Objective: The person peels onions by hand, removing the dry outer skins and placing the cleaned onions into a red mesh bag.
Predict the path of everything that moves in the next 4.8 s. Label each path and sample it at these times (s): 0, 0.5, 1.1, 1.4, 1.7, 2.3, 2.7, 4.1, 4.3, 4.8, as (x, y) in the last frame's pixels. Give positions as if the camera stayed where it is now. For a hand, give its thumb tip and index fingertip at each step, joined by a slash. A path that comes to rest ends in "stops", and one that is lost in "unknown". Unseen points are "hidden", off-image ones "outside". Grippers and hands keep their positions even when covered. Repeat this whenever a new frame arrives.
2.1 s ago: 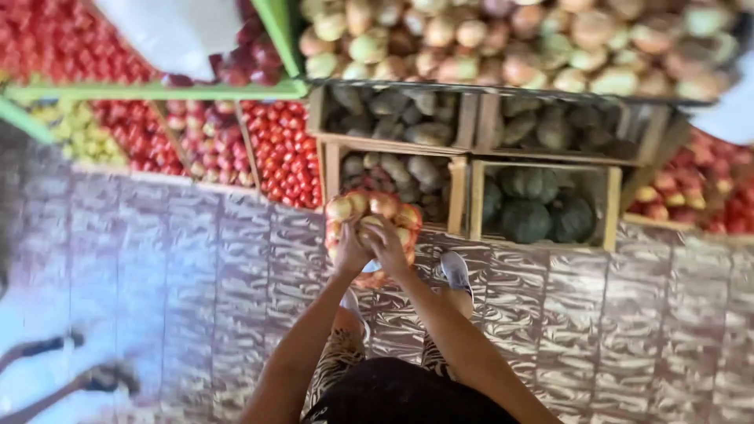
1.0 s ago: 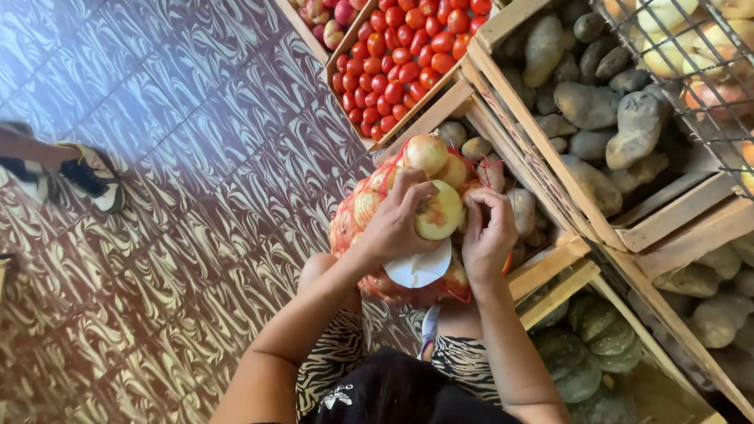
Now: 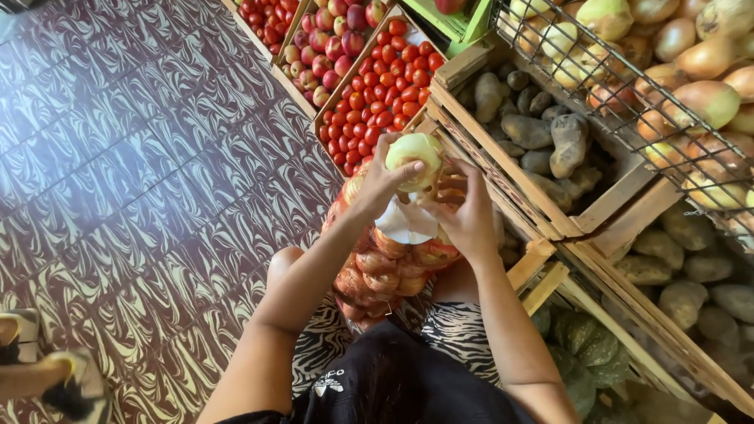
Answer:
large pale onion: (413, 161) (398, 164) (406, 179) (393, 191) (312, 182) (599, 130) outside stops
golden brown onion: hidden hidden hidden hidden hidden hidden hidden (453, 192) (451, 190) (478, 178)
left hand: (424, 163)/(407, 138) (397, 149)/(401, 147) (432, 180)/(420, 157) (409, 188)/(407, 160) (305, 180)/(327, 150) (426, 196)/(421, 173) (421, 206)/(409, 214) (430, 195)/(445, 176) (421, 198)/(429, 200) (425, 173)/(433, 162)
right hand: (414, 203)/(451, 161) (463, 167)/(464, 164) (436, 176)/(440, 154) (458, 165)/(451, 160) (453, 162)/(448, 156) (662, 127)/(595, 124) (455, 197)/(444, 182) (438, 213)/(456, 172) (440, 211)/(455, 172) (454, 197)/(486, 152)

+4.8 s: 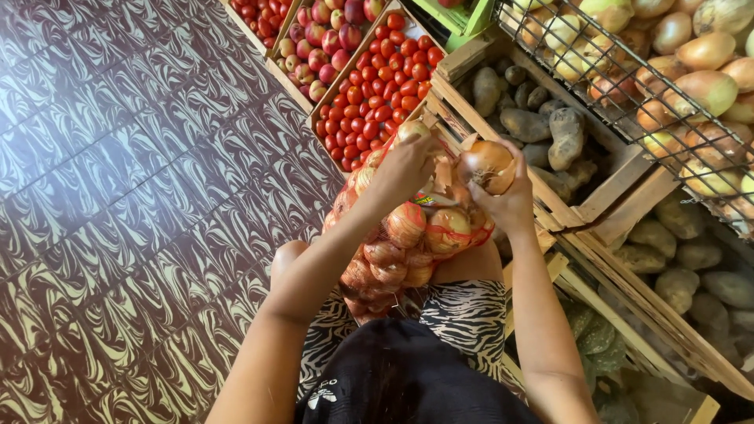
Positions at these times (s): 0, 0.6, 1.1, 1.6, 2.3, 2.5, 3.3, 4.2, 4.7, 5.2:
golden brown onion: (489, 166) (419, 145) (440, 157) (454, 163) (405, 160) (418, 144) hidden hidden hidden hidden
left hand: (435, 161)/(442, 150) (418, 155)/(416, 118) (443, 155)/(437, 129) (457, 148)/(448, 132) (392, 132)/(410, 143) (402, 118)/(418, 119) (429, 205)/(421, 201) (426, 92)/(427, 96) (427, 141)/(431, 116) (462, 151)/(475, 98)
right hand: (465, 185)/(497, 140) (456, 168)/(453, 159) (437, 178)/(439, 134) (463, 145)/(463, 145) (461, 182)/(449, 170) (488, 152)/(484, 125) (464, 173)/(459, 163) (442, 157)/(435, 131) (437, 165)/(433, 152) (451, 128)/(463, 98)

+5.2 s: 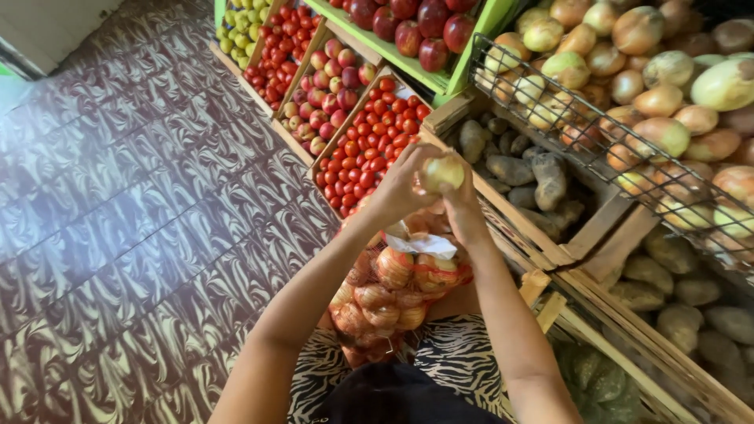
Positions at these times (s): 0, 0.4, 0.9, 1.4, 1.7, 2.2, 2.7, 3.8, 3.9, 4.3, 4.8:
red mesh bag of onions: (389, 283) (391, 272) (394, 278) (404, 270) (393, 275) (392, 280) (392, 271) (396, 273) (393, 274) (388, 276) (385, 276)
pale yellow onion: (443, 174) (630, 76) hidden hidden hidden hidden hidden hidden hidden hidden hidden
pale yellow-green onion: hidden hidden hidden (425, 202) (419, 200) (420, 190) (398, 174) hidden hidden hidden hidden
pale greenish onion: hidden hidden hidden hidden hidden hidden hidden (399, 215) (396, 215) (379, 225) (417, 195)
left hand: (440, 199)/(447, 152) (417, 234)/(414, 222) (433, 226)/(434, 222) (427, 222)/(435, 185) (419, 228)/(418, 183) (421, 213)/(428, 176) (392, 157)/(397, 164) (394, 230)/(386, 231) (389, 225)/(384, 223) (376, 245)/(385, 214) (401, 179)/(409, 193)
right hand: (427, 179)/(437, 152) (653, 87)/(604, 76) (450, 233)/(447, 226) (465, 201)/(480, 174) (435, 212)/(430, 199) (425, 231)/(430, 224) (446, 190)/(450, 189) (419, 264)/(415, 243) (417, 256)/(416, 242) (414, 247)/(416, 243) (413, 218)/(431, 164)

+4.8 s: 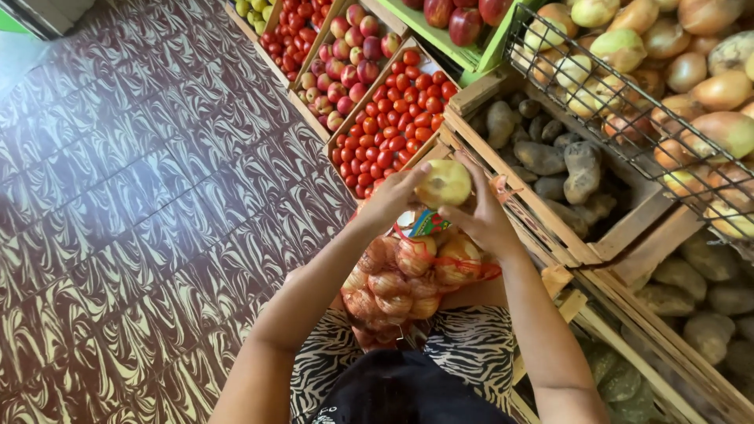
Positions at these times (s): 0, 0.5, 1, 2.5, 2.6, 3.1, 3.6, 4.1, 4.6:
pale greenish onion: (444, 184) (486, 191) (509, 229) hidden hidden hidden hidden outside outside
tan yellow onion: hidden hidden hidden (460, 239) (478, 238) (449, 230) (425, 219) (456, 248) hidden
left hand: (428, 165)/(434, 179) (446, 196)/(449, 182) (496, 234)/(475, 251) (466, 271)/(472, 208) (484, 278)/(488, 207) (453, 250)/(440, 193) (415, 209)/(423, 201) (423, 222)/(403, 249) (457, 221)/(445, 217)
right hand: (439, 209)/(461, 150) (519, 186)/(474, 181) (540, 227)/(496, 205) (510, 248)/(498, 226) (510, 241)/(490, 219) (490, 223)/(475, 206) (439, 240)/(449, 233) (435, 258)/(458, 215) (554, 173)/(554, 148)

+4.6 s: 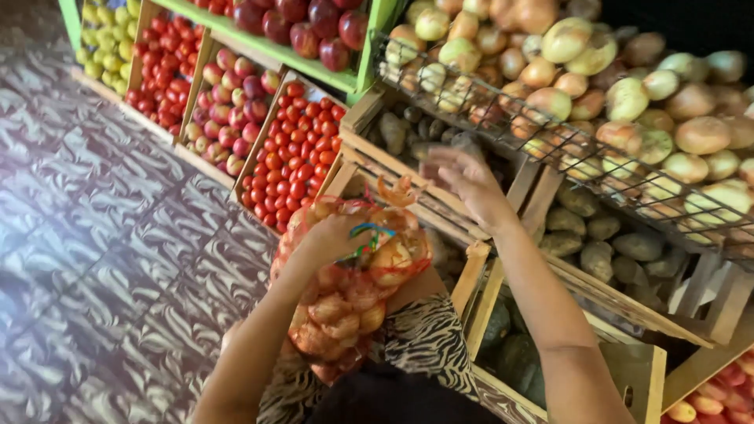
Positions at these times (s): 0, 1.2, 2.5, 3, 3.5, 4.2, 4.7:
red mesh bag of onions: (342, 289) (340, 283) (362, 271) (344, 252) (359, 261) (335, 280) (335, 286)
golden orange onion: hidden (401, 249) (445, 235) hidden hidden (446, 224) (449, 219)
left hand: (374, 233)/(363, 232) (393, 207)/(383, 189) (386, 199)/(388, 185) (344, 202)/(342, 199) (362, 174)/(364, 166) (395, 228)/(404, 219) (409, 209)/(414, 195)
right hand: (438, 169)/(432, 147) (398, 275)/(393, 223) (425, 235)/(426, 200) unknown

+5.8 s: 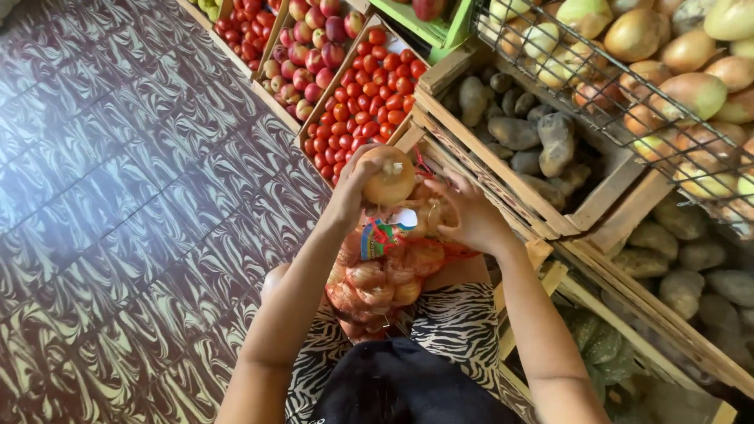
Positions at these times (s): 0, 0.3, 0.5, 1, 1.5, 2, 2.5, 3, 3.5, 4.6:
red mesh bag of onions: (383, 259) (383, 259) (385, 254) (382, 251) (381, 246) (383, 241) (374, 256) (374, 256) (383, 257) (373, 258)
golden orange onion: (385, 175) (443, 209) (591, 115) hidden hidden hidden hidden hidden hidden hidden
cream yellow onion: hidden hidden hidden hidden (456, 231) (466, 237) (429, 193) (389, 180) (501, 171) hidden
left hand: (381, 159)/(387, 146) (433, 169)/(439, 169) (437, 187)/(436, 177) (424, 214)/(432, 200) (416, 253)/(414, 207) (416, 223)/(415, 207) (445, 194)/(433, 163) (402, 201)/(381, 153) (425, 214)/(427, 187) (450, 236)/(436, 175)
right hand: (433, 227)/(424, 184) (464, 173)/(441, 172) (638, 104)/(586, 100) (485, 198)/(482, 189) (453, 257)/(458, 210) (450, 262)/(470, 212) (423, 224)/(433, 180) (425, 230)/(427, 186) (515, 161)/(500, 166) (434, 204)/(445, 171)

